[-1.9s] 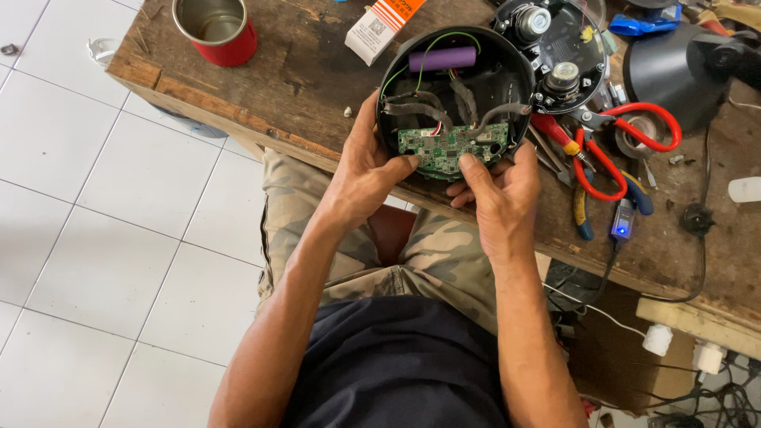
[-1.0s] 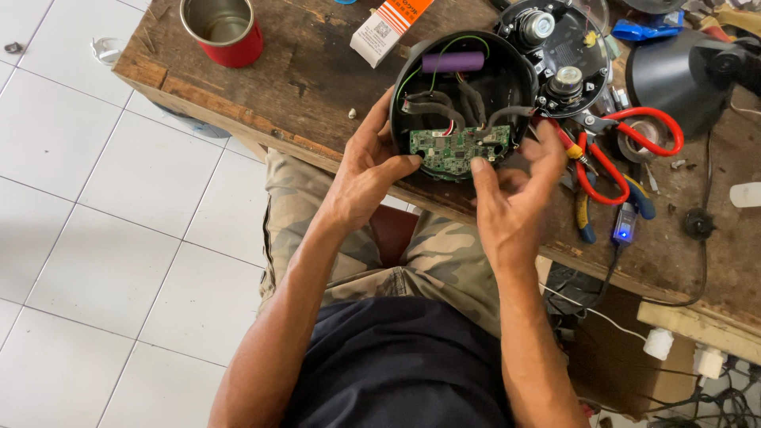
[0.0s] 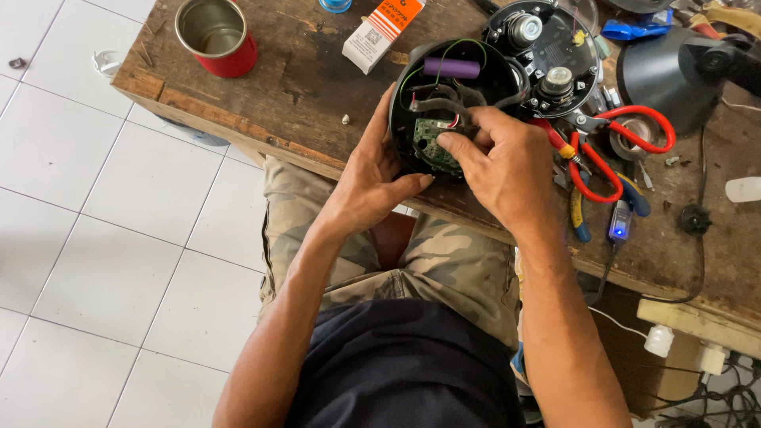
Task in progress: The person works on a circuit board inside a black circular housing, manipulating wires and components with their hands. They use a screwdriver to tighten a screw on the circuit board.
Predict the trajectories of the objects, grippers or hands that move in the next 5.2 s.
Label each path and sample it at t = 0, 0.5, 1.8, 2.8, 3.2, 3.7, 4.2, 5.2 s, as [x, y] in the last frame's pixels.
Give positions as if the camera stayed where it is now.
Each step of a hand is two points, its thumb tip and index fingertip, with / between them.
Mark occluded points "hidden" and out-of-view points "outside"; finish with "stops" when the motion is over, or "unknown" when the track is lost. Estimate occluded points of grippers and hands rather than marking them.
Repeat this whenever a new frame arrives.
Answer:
green circuit board: [449, 147] [449, 153] [443, 158] [443, 159] [443, 158] [438, 156] [436, 156] [446, 159]
left hand: [436, 182]/[401, 84] [434, 189]/[401, 84] [422, 183]/[405, 86] [419, 179]/[405, 88] [421, 181]/[404, 87] [423, 181]/[403, 86] [419, 178]/[402, 87] [421, 166]/[414, 76]
right hand: [439, 136]/[454, 124] [441, 144]/[454, 130] [434, 148]/[457, 153] [435, 148]/[470, 164] [435, 146]/[456, 153] [428, 145]/[462, 159] [429, 148]/[458, 158] [503, 159]/[508, 142]

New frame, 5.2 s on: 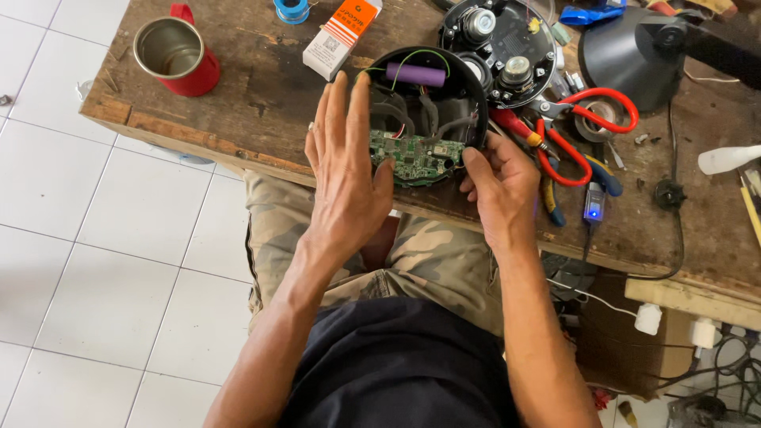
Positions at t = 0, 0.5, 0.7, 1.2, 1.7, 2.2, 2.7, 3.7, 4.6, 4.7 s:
green circuit board: [415, 157] [432, 158] [436, 159] [435, 160] [433, 154] [431, 156] [433, 156] [428, 156] [437, 139] [440, 136]
left hand: [388, 166]/[364, 80] [424, 170]/[439, 138] [424, 169]/[432, 134] [425, 168]/[421, 148] [430, 171]/[426, 138] [433, 169]/[425, 137] [434, 170]/[425, 136] [422, 178]/[421, 171] [422, 173]/[425, 165] [427, 171]/[429, 163]
right hand: [469, 153]/[473, 135] [477, 151]/[475, 134] [479, 151]/[477, 132] [478, 151]/[476, 131] [479, 156]/[478, 129] [459, 176]/[476, 124] [450, 178]/[478, 121] [450, 174]/[485, 118] [453, 168]/[489, 117] [452, 166]/[489, 117]

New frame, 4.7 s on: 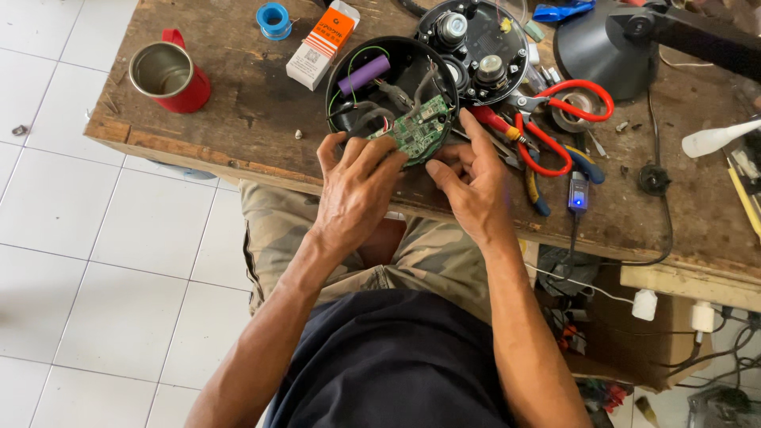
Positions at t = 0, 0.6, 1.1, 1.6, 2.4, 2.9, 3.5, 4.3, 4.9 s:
black circular housing: [392, 102] [381, 101] [380, 101] [379, 102] [385, 103] [379, 102] [381, 108] stops
green circuit board: [413, 133] [416, 118] [412, 120] [408, 124] [415, 125] [412, 128] [410, 135] stops
left hand: [403, 167]/[405, 160] [398, 177]/[406, 140] [385, 172]/[388, 138] [402, 154]/[377, 114] [408, 147]/[395, 113] [401, 148]/[392, 117] [412, 152]/[393, 120] stops
right hand: [430, 162]/[462, 113] [414, 142]/[440, 98] [415, 140]/[439, 96] [414, 145]/[442, 101] [414, 157]/[438, 118] [424, 158]/[437, 120] [425, 158]/[442, 122] [420, 162]/[437, 111] [419, 162]/[435, 109]

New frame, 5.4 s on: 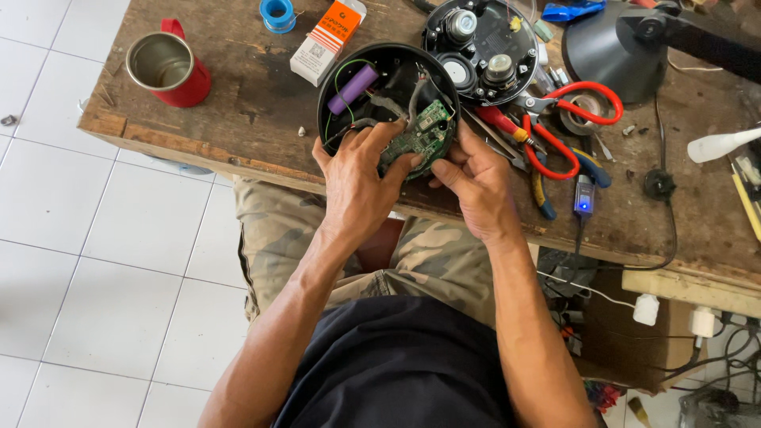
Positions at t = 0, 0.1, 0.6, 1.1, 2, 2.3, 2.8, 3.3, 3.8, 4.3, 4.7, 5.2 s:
black circular housing: [389, 112] [390, 111] [390, 111] [392, 111] [390, 111] [391, 110] [391, 110] [392, 111] [391, 112] [391, 111] [400, 110] [429, 83]
green circuit board: [417, 138] [417, 137] [419, 138] [418, 139] [412, 141] [413, 140] [411, 141] [412, 141] [411, 142] [411, 142] [416, 140] [443, 120]
left hand: [419, 158]/[405, 124] [417, 160]/[405, 123] [416, 161]/[408, 123] [408, 165]/[407, 123] [389, 171]/[385, 110] [378, 169]/[384, 111] [371, 178]/[379, 116] [367, 177]/[372, 118] [371, 178]/[365, 105] [371, 178]/[365, 98] [364, 181]/[365, 109] [335, 177]/[317, 132]
right hand: [430, 159]/[446, 106] [430, 159]/[446, 107] [424, 161]/[440, 111] [421, 147]/[436, 119] [421, 147]/[437, 119] [421, 147]/[437, 119] [422, 148]/[438, 120] [423, 148]/[437, 120] [423, 148]/[438, 120] [422, 148]/[439, 119] [432, 146]/[445, 121] [455, 128]/[475, 104]

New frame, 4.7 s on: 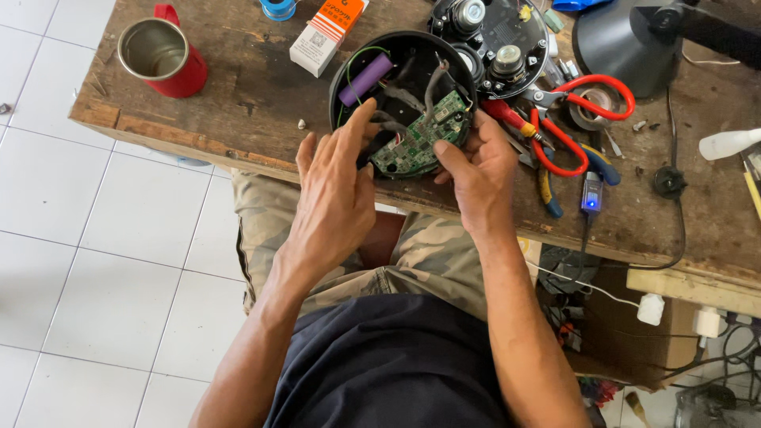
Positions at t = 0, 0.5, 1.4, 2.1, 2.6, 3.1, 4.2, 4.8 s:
black circular housing: [403, 103] [434, 76] [433, 61] [423, 72] [409, 85] [405, 71] [414, 75] [411, 77]
green circuit board: [420, 136] [448, 115] [447, 105] [436, 113] [424, 121] [420, 104] [426, 107] [432, 111]
left hand: [366, 178]/[368, 103] [335, 173]/[317, 127] [339, 173]/[334, 143] [345, 173]/[335, 140] [355, 154]/[314, 102] [400, 127]/[338, 65] [406, 124]/[345, 59] [412, 137]/[409, 105]
right hand: [436, 142]/[450, 115] [460, 123]/[481, 98] [460, 113]/[487, 72] [450, 117]/[472, 88] [439, 126]/[457, 102] [439, 116]/[457, 87] [445, 123]/[473, 90] [442, 124]/[470, 90]

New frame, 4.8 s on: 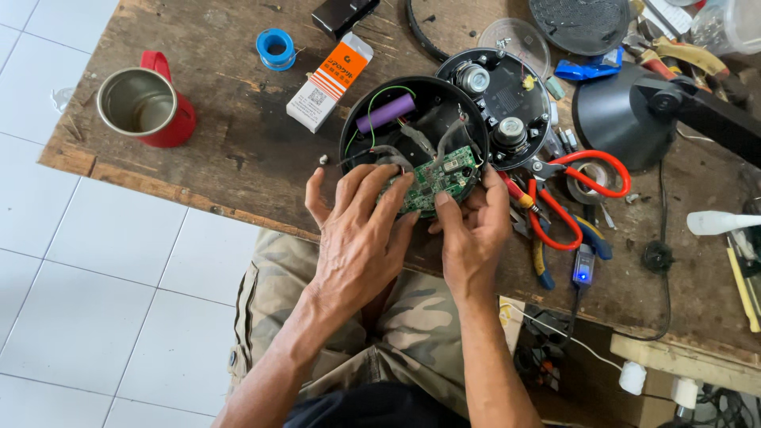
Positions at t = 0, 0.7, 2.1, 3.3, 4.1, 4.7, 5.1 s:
green circuit board: [433, 183] [437, 181] [435, 180] [433, 183] [443, 176] [452, 170] [450, 174]
left hand: [410, 211]/[410, 180] [429, 206]/[428, 161] [426, 199]/[426, 157] [405, 197]/[401, 145] [449, 174]/[478, 126] [453, 172]/[468, 114] [453, 172]/[452, 112]
right hand: [443, 196]/[473, 161] [442, 196]/[477, 161] [466, 208]/[482, 159] [446, 200]/[478, 160] [442, 198]/[477, 160] [440, 195]/[476, 158] [437, 205]/[476, 161]

